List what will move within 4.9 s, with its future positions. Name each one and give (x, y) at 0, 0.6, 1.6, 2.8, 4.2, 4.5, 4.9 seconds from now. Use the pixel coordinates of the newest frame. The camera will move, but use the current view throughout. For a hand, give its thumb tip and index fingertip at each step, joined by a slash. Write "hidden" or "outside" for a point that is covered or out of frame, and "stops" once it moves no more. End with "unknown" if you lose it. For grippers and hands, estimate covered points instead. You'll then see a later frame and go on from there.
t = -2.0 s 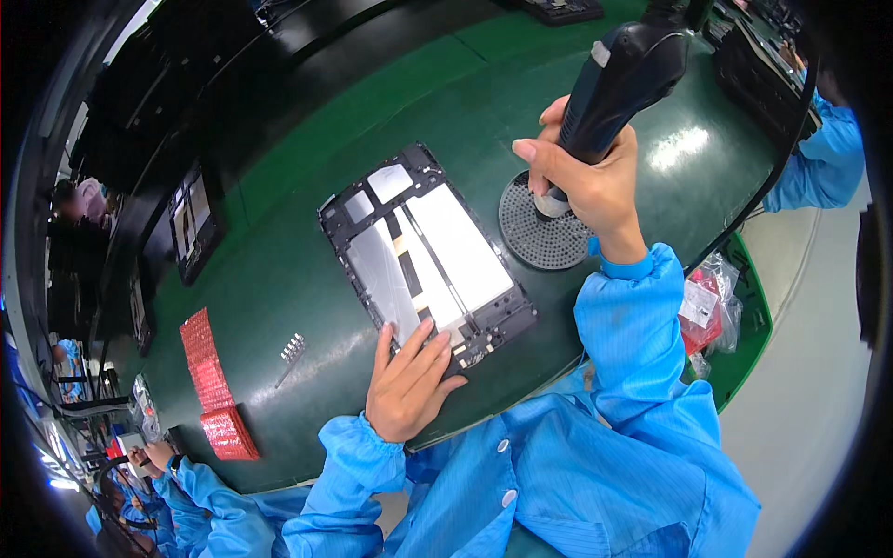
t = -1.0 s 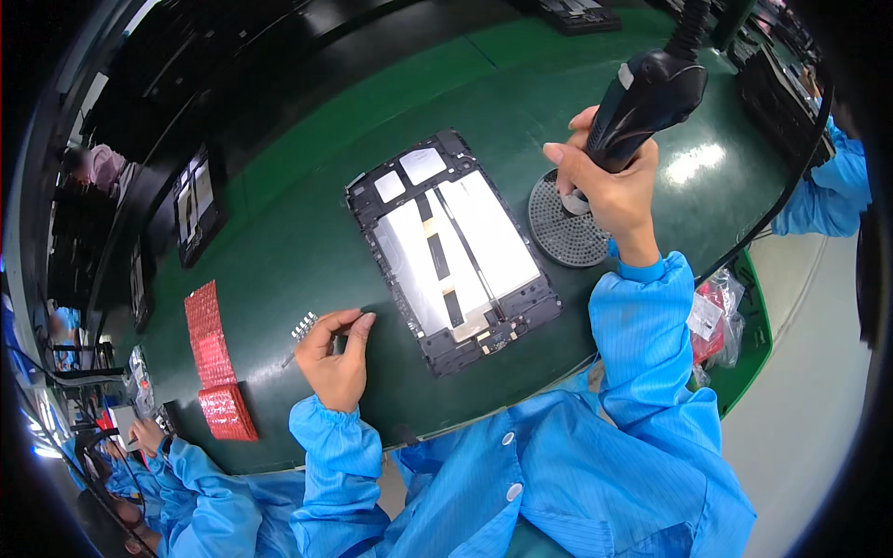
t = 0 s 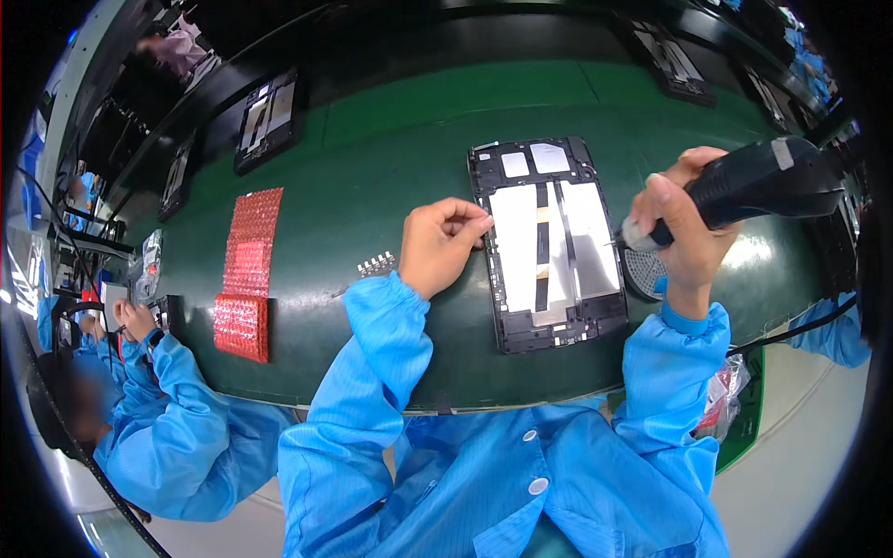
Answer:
black electric screwdriver: (739, 188) (568, 97) (554, 99) (761, 206) (734, 210) (680, 156) (557, 113)
left hand: (488, 224)/(485, 221) (493, 212)/(491, 214) (492, 211)/(487, 215) (482, 216)/(465, 202) (479, 240)/(479, 240) (487, 239)/(488, 242) (492, 243)/(494, 245)
right hand: (655, 181)/(683, 150) (468, 150)/(485, 121) (461, 149)/(476, 128) (692, 199)/(718, 171) (670, 203)/(693, 184) (571, 174)/(598, 126) (464, 168)/(481, 138)

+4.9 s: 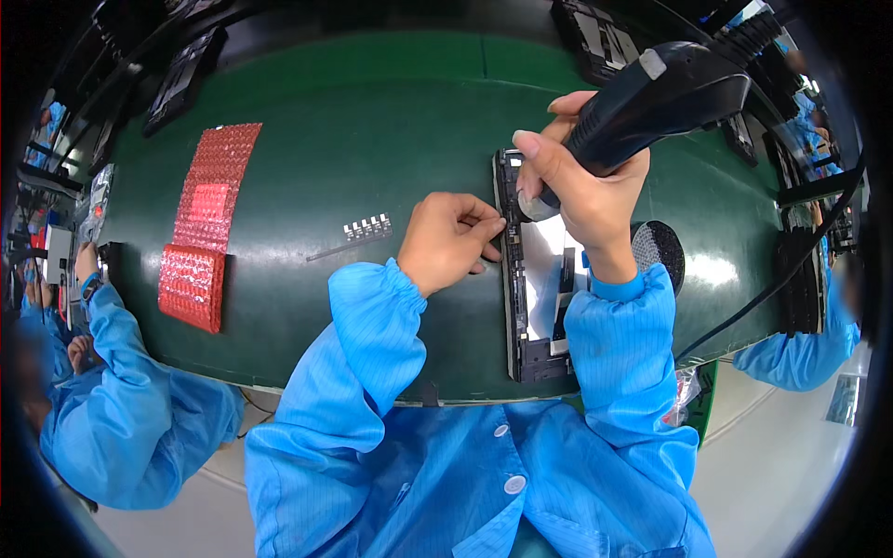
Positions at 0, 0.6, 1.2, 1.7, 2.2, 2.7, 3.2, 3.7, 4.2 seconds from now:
black electric screwdriver: (639, 114) (638, 127) (653, 144) (653, 142) (642, 148) (640, 142) (721, 177) (693, 223) (657, 212)
open tablet chassis: (557, 265) (557, 265) (557, 265) (557, 265) (557, 265) (557, 265) (545, 248) (418, 62) (306, 26)
open tablet chassis: (597, 42) (597, 42) (597, 42) (597, 42) (597, 42) (597, 42) (597, 42) (597, 42) (536, 26)
left hand: (498, 223)/(497, 226) (499, 225)/(498, 227) (499, 224)/(499, 228) (496, 224)/(497, 227) (493, 236)/(495, 235) (555, 385)/(565, 357) (548, 361)/(555, 328) (408, 136)/(402, 116) (455, 72)/(483, 48)
right hand: (522, 138)/(544, 112) (506, 157)/(535, 123) (523, 173)/(549, 136) (518, 173)/(543, 136) (506, 183)/(534, 142) (520, 172)/(549, 132) (588, 169)/(624, 132) (613, 221)/(643, 192) (654, 244)/(621, 206)

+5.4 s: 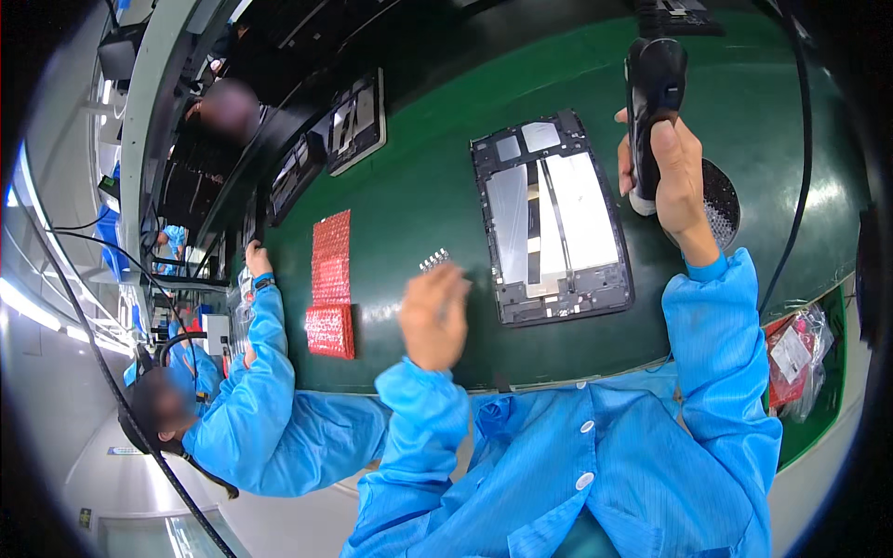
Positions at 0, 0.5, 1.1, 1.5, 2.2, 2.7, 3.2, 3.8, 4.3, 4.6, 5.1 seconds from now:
black electric screwdriver: (652, 112) (667, 123) (686, 111) (781, 140) (756, 128) (770, 145) (548, 71) (474, 91) (471, 100) (474, 94) (750, 117)
left hand: (471, 294)/(457, 270) (437, 277)/(426, 267) (421, 275)/(413, 278) (521, 240)/(507, 241) (494, 241)/(491, 225) (478, 243)/(477, 236) (504, 204)/(500, 202) (506, 203)/(503, 204) (506, 199)/(503, 205) (482, 202)/(481, 206) (440, 279)/(425, 268)
right hand: (660, 120)/(627, 123) (662, 138)/(629, 121) (606, 152)/(633, 131) (701, 146)/(720, 127) (674, 146)/(696, 127) (700, 141)/(721, 107) (473, 149)/(481, 105) (433, 163)/(434, 129) (433, 178)/(432, 151) (430, 162)/(436, 129) (681, 136)/(702, 103)

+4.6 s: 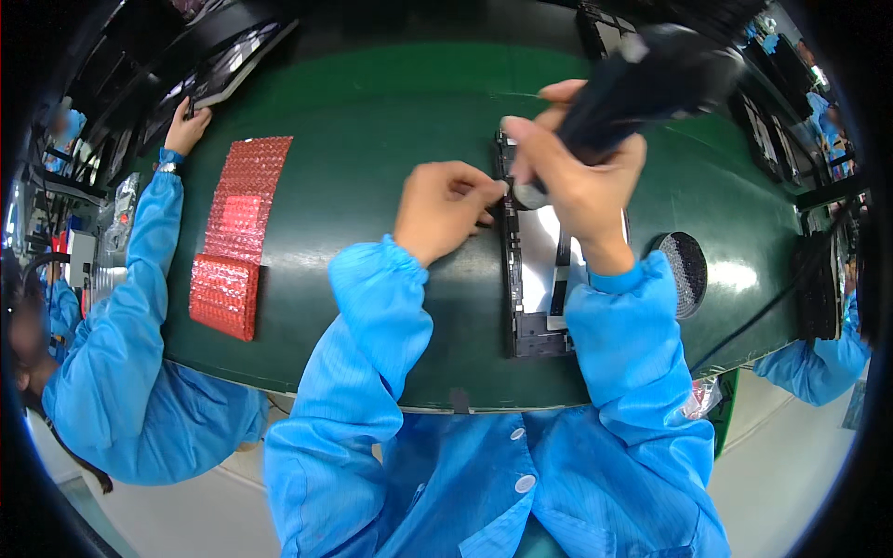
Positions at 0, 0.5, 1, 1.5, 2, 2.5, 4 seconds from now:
black electric screwdriver: (631, 100) (781, 255) (773, 257) (759, 251) (775, 267) (660, 68) (724, 117)
open tablet chassis: (558, 244) (558, 244) (558, 244) (558, 244) (558, 244) (558, 244) (549, 223)
strip of small metal clips: hidden (404, 238) (407, 254) (405, 250) (421, 249) hidden (361, 216)
left hand: (489, 188)/(482, 190) (398, 257)/(384, 238) (394, 267)/(386, 257) (377, 253)/(368, 246) (422, 272)/(422, 258) (421, 203)/(417, 196) (548, 345)/(554, 303)
right hand: (517, 127)/(546, 96) (729, 235)/(752, 221) (714, 236)/(731, 224) (701, 239)/(718, 228) (711, 240)/(733, 226) (530, 111)/(561, 69) (610, 113)/(642, 82)

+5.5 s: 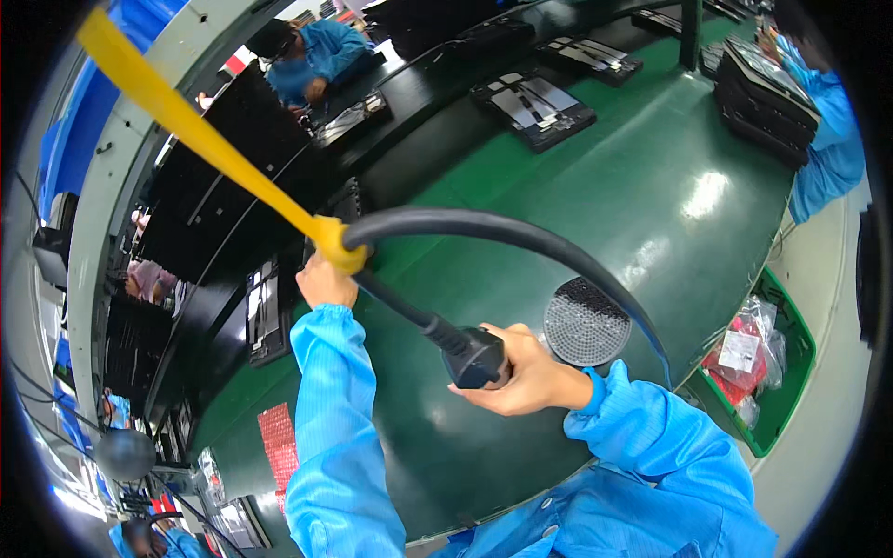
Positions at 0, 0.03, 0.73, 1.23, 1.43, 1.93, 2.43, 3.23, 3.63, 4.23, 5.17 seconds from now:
black electric screwdriver: (477, 359) (478, 356) (661, 246) (647, 243) (646, 244) (631, 247) (521, 317) (382, 323) (380, 323) (382, 331) (380, 338)
open tablet chassis: (339, 223) (343, 223) (484, 375) stops
left hand: (347, 272)/(341, 252) (350, 273)/(343, 254) (519, 472)/(510, 448) (507, 451)/(509, 442) (469, 443)/(469, 435) (422, 441)/(418, 436) (431, 381)/(430, 378) (434, 373)/(432, 374) (433, 371)/(435, 374) (434, 400)/(424, 379) (438, 399)/(431, 393)
right hand: (458, 393)/(465, 367) (459, 391)/(468, 366) (582, 284)/(598, 258) (570, 288)/(586, 261) (569, 291)/(587, 267) (563, 294)/(580, 266) (460, 349)/(465, 297) (360, 374)/(359, 350) (364, 374)/(363, 350) (360, 382)/(359, 354) (357, 389)/(353, 362)

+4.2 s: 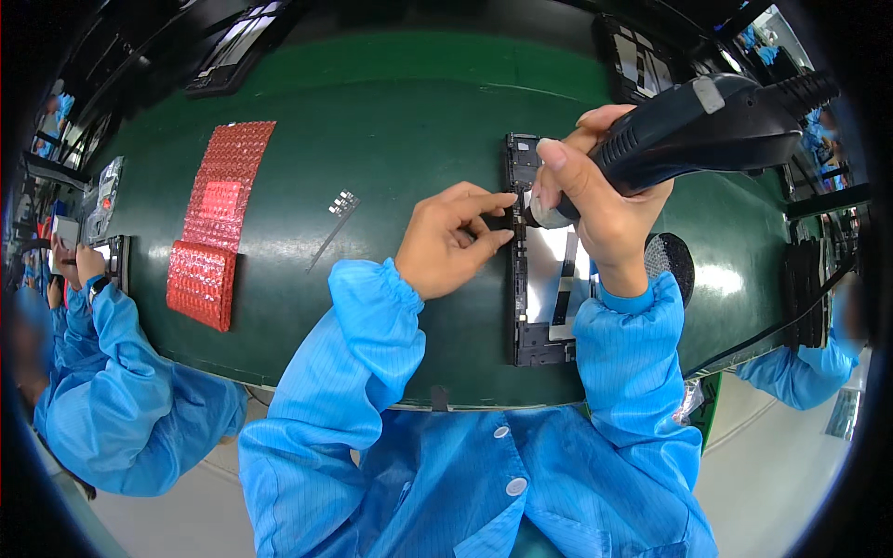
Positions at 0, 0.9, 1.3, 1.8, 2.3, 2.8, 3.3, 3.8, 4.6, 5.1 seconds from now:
black electric screwdriver: (677, 137) (679, 140) (644, 105) (632, 99) (711, 127) (695, 239) (669, 255) (653, 226) (744, 234) (758, 242)
open tablet chassis: (565, 255) (565, 255) (565, 255) (565, 255) (562, 241) (406, 15) (380, 8) stops
open tablet chassis: (639, 59) (639, 59) (639, 59) (639, 59) (639, 59) (639, 59) (633, 48) (610, 46) (541, 237) (541, 237)
strip of small metal clips: (342, 206) (342, 206) (342, 206) (342, 206) (342, 206) hidden hidden hidden (338, 204) (409, 222)
left hand: (507, 235)/(514, 205) (514, 238)/(509, 226) (518, 262)/(499, 242) (522, 266)/(498, 249) (547, 355)/(558, 326) (372, 82)/(376, 65) (530, 81)/(562, 60) (510, 61)/(532, 35) (336, 211)/(318, 202) (391, 235)/(386, 219)
right hand: (544, 147)/(572, 120) (541, 152)/(569, 120) (532, 119)/(554, 100) (512, 126)/(537, 106) (592, 116)/(622, 94) (607, 236)/(643, 207) (599, 256)/(625, 231) (617, 239)/(637, 221) (687, 217)/(704, 206) (704, 225)/(719, 211)

